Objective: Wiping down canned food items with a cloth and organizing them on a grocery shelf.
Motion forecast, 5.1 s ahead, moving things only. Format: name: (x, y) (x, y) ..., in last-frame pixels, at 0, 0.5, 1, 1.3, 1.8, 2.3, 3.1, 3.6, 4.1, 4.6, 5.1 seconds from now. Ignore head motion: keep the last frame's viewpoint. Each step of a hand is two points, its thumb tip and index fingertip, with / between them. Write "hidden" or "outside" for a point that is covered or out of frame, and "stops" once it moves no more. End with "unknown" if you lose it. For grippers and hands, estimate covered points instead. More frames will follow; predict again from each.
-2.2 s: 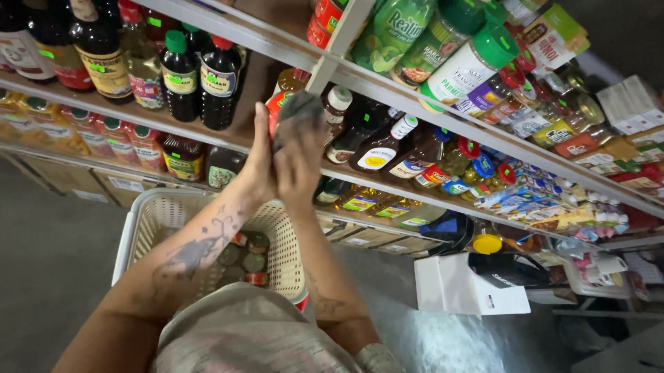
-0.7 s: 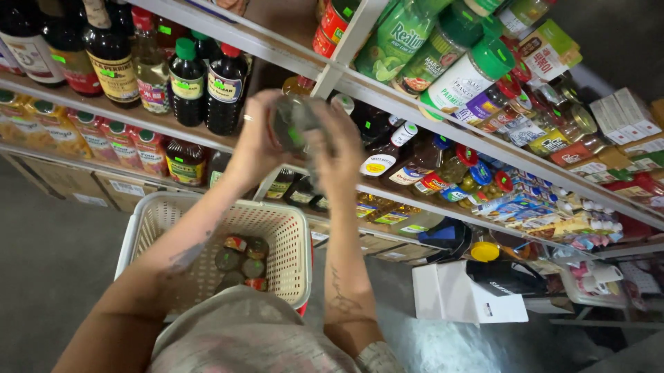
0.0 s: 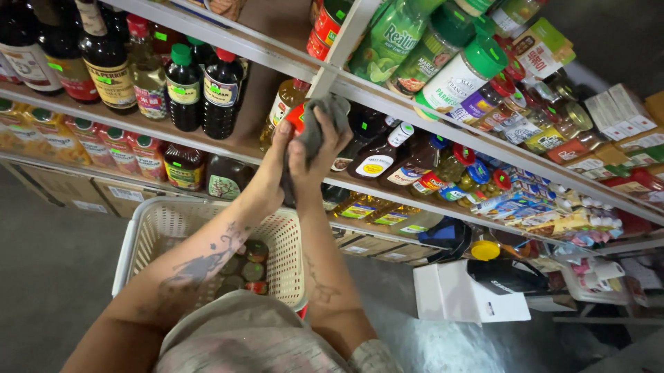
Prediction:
gray cloth: (320, 124) (321, 147) (326, 130) (365, 103) (362, 92) (356, 95) (325, 161) (361, 96) (264, 243) (247, 320) (249, 313)
red pull-tab can: (301, 120) (300, 118) (294, 50) outside outside outside outside outside hidden hidden hidden
red pull-tab can: hidden hidden hidden hidden hidden hidden (226, 280) (226, 280) (226, 280) (227, 313) (229, 300)
left hand: (283, 114)/(305, 123) (326, 146)/(289, 99) (317, 82)/(270, 24) outside outside outside outside outside (245, 221)/(246, 217) (230, 305)/(233, 308) (239, 307)/(235, 301)
right hand: (295, 140)/(317, 112) (329, 120)/(349, 113) (321, 101)/(343, 75) (365, 69)/(395, 14) (354, 57)/(382, 2) (353, 59)/(376, 13) (310, 139)/(311, 128) (356, 66)/(376, 13) (259, 229)/(263, 221) (239, 310)/(248, 305) (235, 300)/(242, 298)

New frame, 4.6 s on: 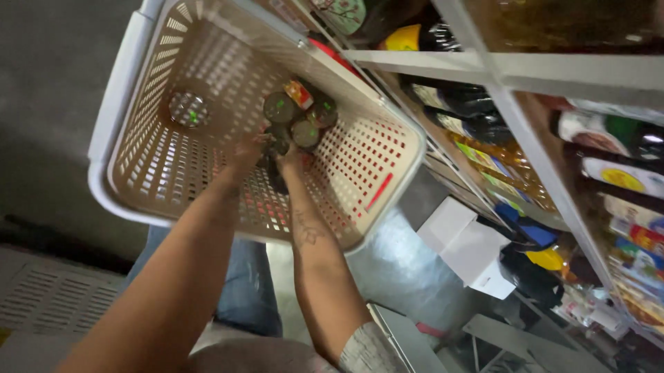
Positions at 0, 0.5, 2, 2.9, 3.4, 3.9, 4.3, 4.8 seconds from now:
gray cloth: (276, 166) (282, 160) hidden outside outside outside outside outside
red pull-tab can: (259, 148) (268, 136) hidden hidden hidden hidden hidden hidden

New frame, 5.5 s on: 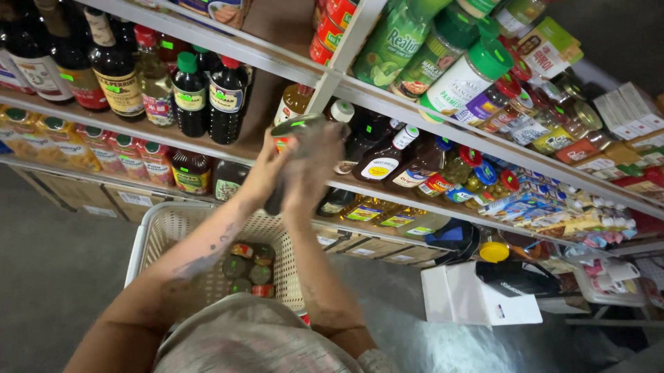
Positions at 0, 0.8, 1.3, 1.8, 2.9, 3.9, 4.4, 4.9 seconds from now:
gray cloth: (296, 166) (337, 136) (318, 131) (301, 139) (310, 132) (315, 130) (310, 143) (290, 160)
red pull-tab can: (296, 137) (308, 146) (288, 137) (284, 130) (283, 128) (283, 145) (292, 134) (288, 133)
left hand: (301, 146)/(295, 129) (305, 147)/(300, 135) (299, 163)/(283, 106) (288, 149)/(274, 101) (297, 147)/(276, 98) (290, 157)/(279, 113) (301, 148)/(283, 109) (295, 149)/(275, 104)
right hand: (300, 151)/(317, 126) (341, 121)/(346, 114) (303, 142)/(312, 129) (287, 149)/(296, 148) (307, 147)/(308, 143) (302, 128)/(306, 126) (300, 148)/(303, 150) (283, 164)/(285, 162)

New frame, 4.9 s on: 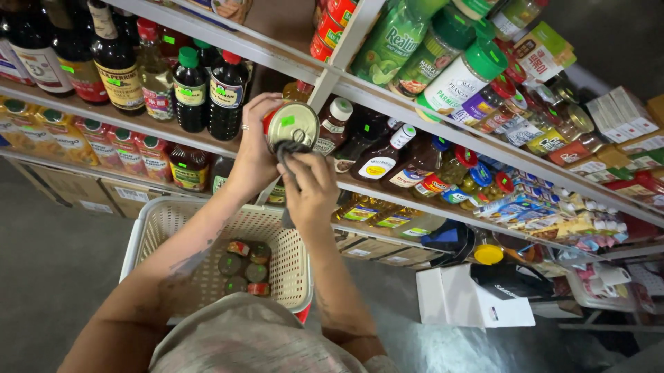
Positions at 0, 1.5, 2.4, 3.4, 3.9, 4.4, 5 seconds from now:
gray cloth: (289, 157) (325, 139) (278, 210) stops
red pull-tab can: (292, 128) (309, 134) (295, 99) outside outside outside hidden
left hand: (297, 145)/(279, 99) (287, 121)/(319, 139) (304, 114)/(285, 70) outside outside outside outside
right hand: (285, 160)/(288, 158) (343, 110)/(341, 106) (291, 132)/(297, 97) outside outside outside (307, 20)/outside

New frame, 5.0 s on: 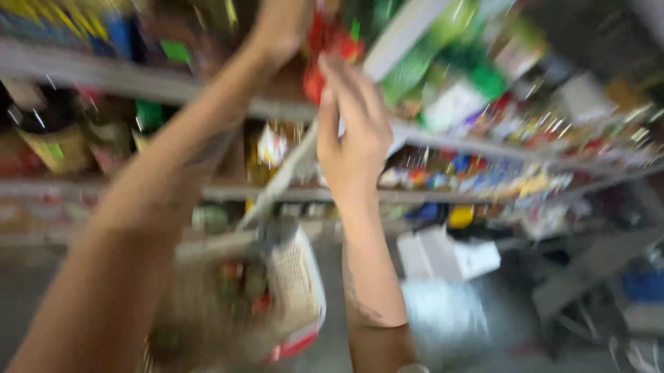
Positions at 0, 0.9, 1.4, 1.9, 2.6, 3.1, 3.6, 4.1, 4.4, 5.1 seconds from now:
gray cloth: (276, 234) (276, 234) (282, 242) (330, 236) (332, 188) (338, 209) (330, 186) (321, 194) (317, 188) (327, 203)
red pull-tab can: hidden (230, 292) (232, 294) (247, 251) (305, 207) (323, 182) (322, 183) (302, 214) (301, 215) (309, 208)
left hand: (313, 16)/outside (245, 282)/(226, 287) (245, 268)/(222, 275) (256, 266)/(231, 235) (324, 231)/(308, 177) (308, 182)/(321, 178) (323, 191)/(324, 190) (310, 240)/(303, 188) (306, 237)/(303, 187) (314, 218)/(301, 189)
right hand: (327, 90)/(324, 60) (262, 246)/(267, 248) (274, 258)/(286, 253) (332, 245)/(335, 239) (323, 179)/(338, 159) (298, 233)/(338, 171) (329, 194)/(361, 171) (318, 210)/(318, 196) (319, 209)/(310, 202) (331, 219)/(323, 214)

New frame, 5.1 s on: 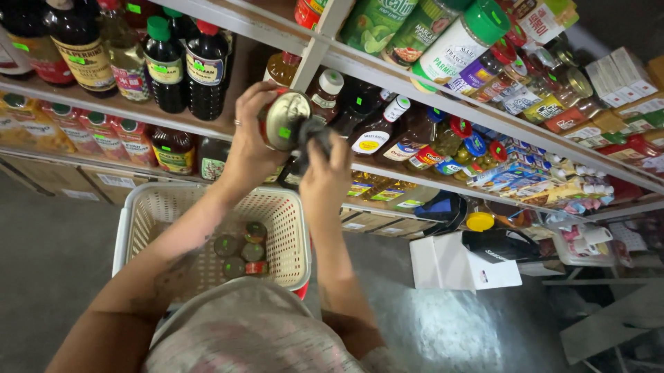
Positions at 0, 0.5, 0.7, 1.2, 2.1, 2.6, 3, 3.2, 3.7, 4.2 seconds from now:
gray cloth: (313, 137) (320, 125) (331, 127) (310, 135) (319, 114) (306, 130) (334, 136) (312, 152) (325, 137) (334, 139)
red pull-tab can: (285, 120) (298, 122) (294, 121) (295, 135) (287, 121) (278, 126) (308, 124) (292, 124) (296, 135) (306, 134)
left hand: (294, 139)/(276, 91) (303, 148)/(297, 91) (303, 146)/(288, 87) (296, 155)/(301, 99) (268, 101)/(299, 117) (307, 153)/(277, 107) (312, 152)/(284, 101) (315, 167)/(281, 102) (315, 166)/(298, 115) (318, 182)/(297, 108)
right hand: (315, 154)/(307, 145) (323, 144)/(311, 138) (333, 144)/(320, 138) (308, 145)/(297, 142) (306, 122)/(324, 102) (304, 139)/(303, 125) (344, 125)/(346, 115) (318, 144)/(323, 131) (338, 138)/(321, 127) (331, 133)/(339, 129)

